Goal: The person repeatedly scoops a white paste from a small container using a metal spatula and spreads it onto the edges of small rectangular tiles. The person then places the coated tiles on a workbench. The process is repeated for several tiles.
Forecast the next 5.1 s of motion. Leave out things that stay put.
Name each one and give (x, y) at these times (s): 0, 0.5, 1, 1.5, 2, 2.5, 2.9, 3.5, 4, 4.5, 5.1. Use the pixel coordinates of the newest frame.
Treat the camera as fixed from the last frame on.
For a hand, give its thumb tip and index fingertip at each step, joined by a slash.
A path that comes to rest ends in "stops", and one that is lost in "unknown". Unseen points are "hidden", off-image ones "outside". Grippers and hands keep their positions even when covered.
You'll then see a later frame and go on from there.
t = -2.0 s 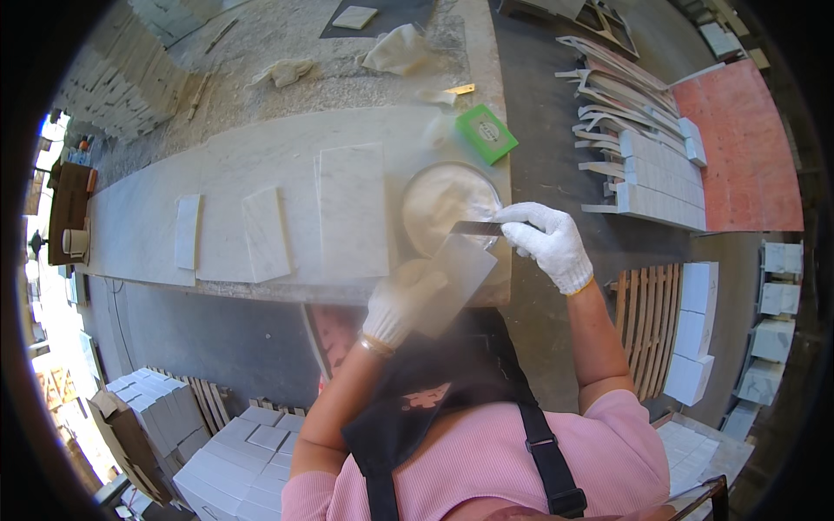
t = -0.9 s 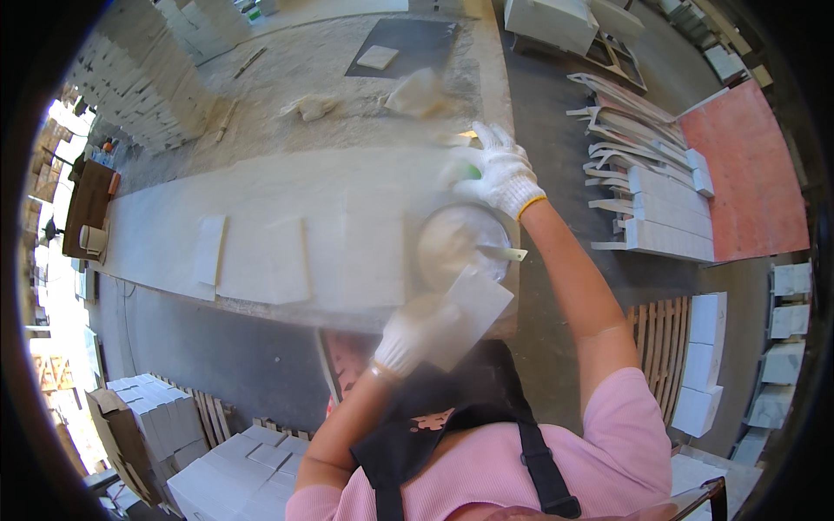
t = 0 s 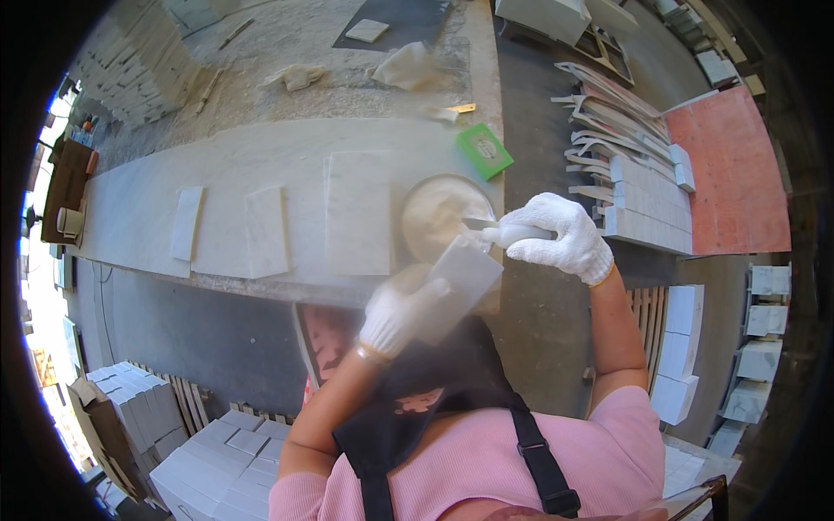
small white squeeze bottle: (519, 236) (515, 237) (514, 236) (513, 235) (486, 171) (427, 142) stops
left hand: (443, 286)/(439, 280) (443, 286)/(438, 278) (443, 286)/(438, 279) (442, 287)/(437, 279) (439, 285)/(435, 278) (436, 277)/(446, 283) (439, 278)/(437, 275) (436, 282)/(421, 270) (438, 279)/(425, 268) (435, 275)/(440, 275) (447, 288)/(445, 281)
right hand: (518, 253)/(510, 230) (512, 250)/(503, 228) (512, 249)/(496, 229) (510, 249)/(494, 229) (481, 184)/(481, 155) (430, 150)/(428, 148) (486, 211)/(494, 194) (489, 212)/(482, 204) (499, 222)/(491, 209) (506, 214)/(502, 198) (487, 218)/(484, 205)

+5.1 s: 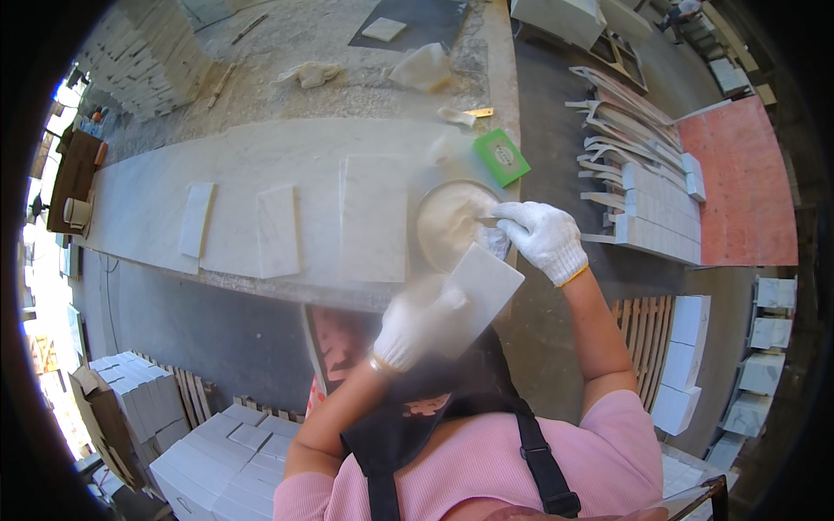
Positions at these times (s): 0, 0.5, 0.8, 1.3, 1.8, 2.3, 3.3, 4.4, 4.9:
white rectangular marble tile: (472, 298) (380, 245) (383, 234) (396, 241) (400, 246) (402, 249) (404, 241) (388, 258) (387, 255)
flat metal spatula: (493, 220) (494, 219) (503, 218) (487, 227) (438, 246) (433, 251) (419, 286) (434, 266) (459, 251)
left hand: (460, 295)/(458, 288) (375, 237)/(367, 216) (381, 210)/(384, 196) (385, 222)/(376, 177) (401, 211)/(403, 169) (402, 211)/(402, 170) (398, 209)/(399, 168) (378, 227)/(383, 190) (384, 285)/(396, 238)
right hand: (502, 225)/(499, 213) (509, 226)/(500, 206) (517, 230)/(517, 215) (514, 235)/(510, 220) (472, 255)/(464, 235) (466, 267)/(458, 247) (458, 284)/(447, 267) (440, 280)/(425, 259) (466, 270)/(453, 248)

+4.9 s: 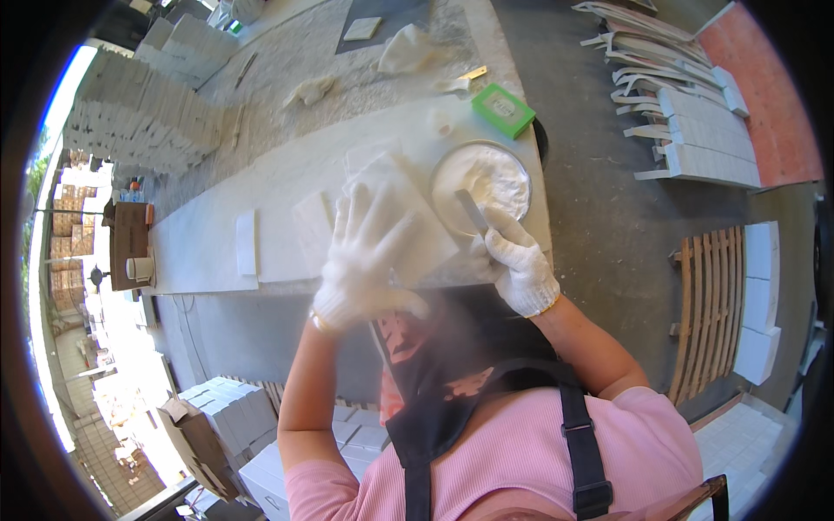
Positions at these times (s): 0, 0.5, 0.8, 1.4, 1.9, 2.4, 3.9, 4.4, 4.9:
white rectangular marble tile: (407, 232) (372, 210) (372, 207) (369, 195) (386, 199) (382, 202) (417, 170) (396, 218) (379, 221)
flat metal spatula: (473, 212) (512, 193) (444, 175) (363, 213) (364, 196) (365, 189) hidden (415, 176) (387, 198)
left hand: (412, 261)/(410, 214) (373, 223)/(368, 191) (376, 225)/(372, 185) (380, 204)/(375, 180) (383, 212)/(371, 175) (382, 218)/(377, 187) (435, 196)/(419, 169) (390, 225)/(387, 203) (384, 228)/(373, 202)
right hand: (490, 230)/(478, 211) (523, 212)/(518, 189) (490, 180)/(472, 155) (414, 191)/(373, 184) (417, 189)/(386, 175) (419, 191)/(389, 170) (485, 122)/(467, 87) (470, 187)/(447, 160) (448, 210)/(422, 178)

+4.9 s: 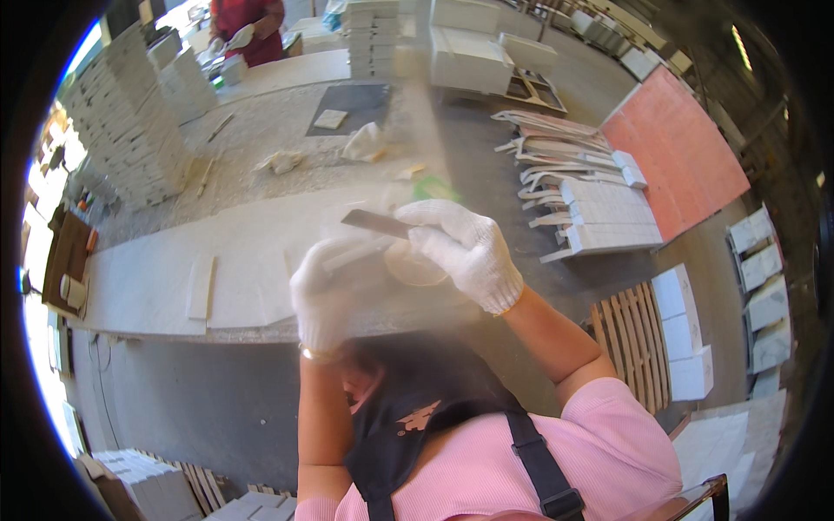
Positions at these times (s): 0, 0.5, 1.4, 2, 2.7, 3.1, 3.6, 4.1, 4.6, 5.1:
white rectangular marble tile: (354, 257) (308, 261) (345, 272) (362, 265) (366, 261) (370, 263) (360, 271) (354, 280) (351, 261) (360, 265)
flat metal spatula: (379, 224) (611, 228) (487, 239) (388, 233) (387, 230) (386, 233) (368, 245) (352, 264) (462, 247) (382, 245)
left hand: (357, 263)/(352, 241) (294, 259)/(286, 245) (341, 277)/(339, 256) (354, 268)/(361, 253) (364, 272)/(364, 251) (357, 270)/(366, 250) (354, 273)/(358, 254) (352, 264)/(347, 244) (377, 239)/(388, 213) (365, 298)/(352, 238)
right hand: (420, 234)/(405, 212) (614, 250)/(611, 240) (504, 249)/(499, 236) (422, 246)/(410, 226) (415, 248)/(409, 226) (413, 248)/(408, 229) (401, 270)/(395, 247) (390, 284)/(382, 258) (483, 259)/(477, 243) (406, 247)/(391, 231)

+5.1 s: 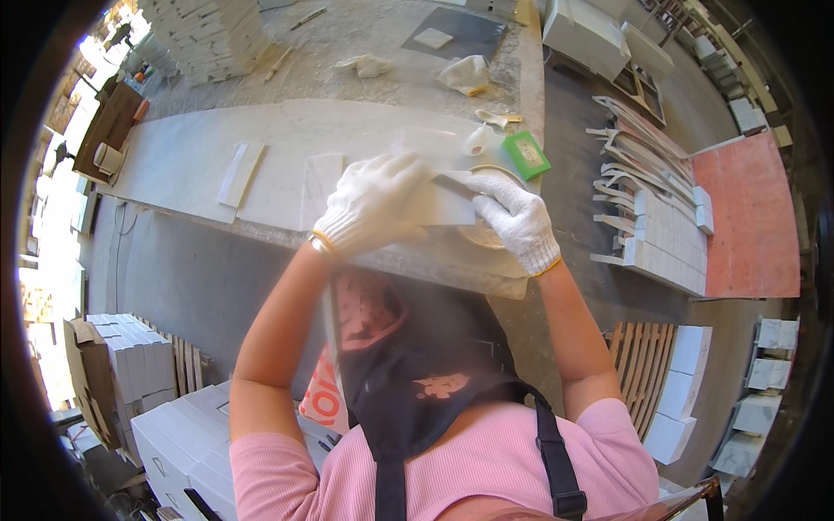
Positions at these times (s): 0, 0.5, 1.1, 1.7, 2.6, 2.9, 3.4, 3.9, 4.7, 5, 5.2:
white rectangular marble tile: (425, 201) (428, 200) (428, 196) (414, 195) (414, 195) (414, 195) (414, 195) (408, 173) (431, 203) stops
flat metal spatula: (456, 188) (465, 201) (434, 212) (498, 221) (523, 213) (517, 213) hidden hidden (528, 239) stops
left hand: (418, 237)/(425, 168) (420, 233)/(426, 168) (424, 228)/(427, 169) (460, 256)/(444, 209) (465, 326)/(457, 322) (427, 320)/(418, 302) (395, 287)/(378, 251) (385, 256)/(361, 218) (432, 237)/(438, 183) (414, 242)/(429, 182) (409, 247)/(430, 186)
right hand: (481, 198)/(471, 176) (486, 217)/(480, 196) (457, 229)/(450, 207) (505, 258)/(508, 224) (532, 217)/(528, 203) (513, 218)/(518, 200) (464, 215)/(446, 167) (483, 184)/(477, 163) (481, 184)/(476, 174) (537, 166)/(541, 153) (517, 169)/(535, 140)

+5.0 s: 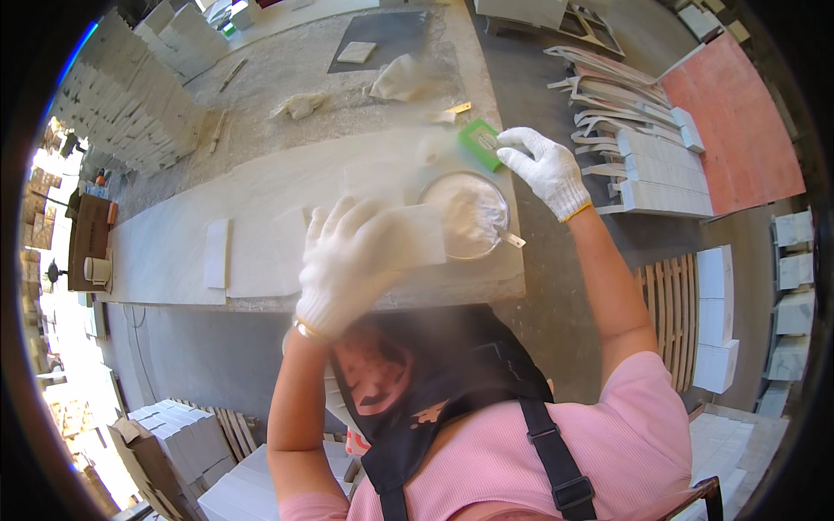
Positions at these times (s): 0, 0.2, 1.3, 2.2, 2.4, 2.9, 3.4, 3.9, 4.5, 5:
white rectangular marble tile: (397, 237) (397, 239) (403, 261) (396, 265) (398, 263) (395, 267) (403, 262) (397, 260) (398, 264) (395, 268)
green sanding block: (482, 145) (483, 141) (479, 263) (458, 258) (476, 268) (451, 256) (466, 270) (469, 243) (458, 256) (436, 244)
left hand: (394, 277)/(388, 214) (391, 284)/(390, 218) (375, 273)/(413, 232) (376, 275)/(415, 233) (375, 276)/(417, 232) (375, 272)/(415, 233) (372, 272)/(412, 236) (385, 236)/(367, 194) (407, 227)/(396, 186) (405, 228)/(398, 185)
right hand: (498, 155)/(499, 138) (480, 162)/(491, 124) (467, 296)/(500, 236) (454, 293)/(470, 240) (461, 300)/(486, 244) (452, 293)/(470, 241) (459, 296)/(479, 245) (490, 242)/(466, 209) (462, 273)/(456, 210) (441, 270)/(440, 205)

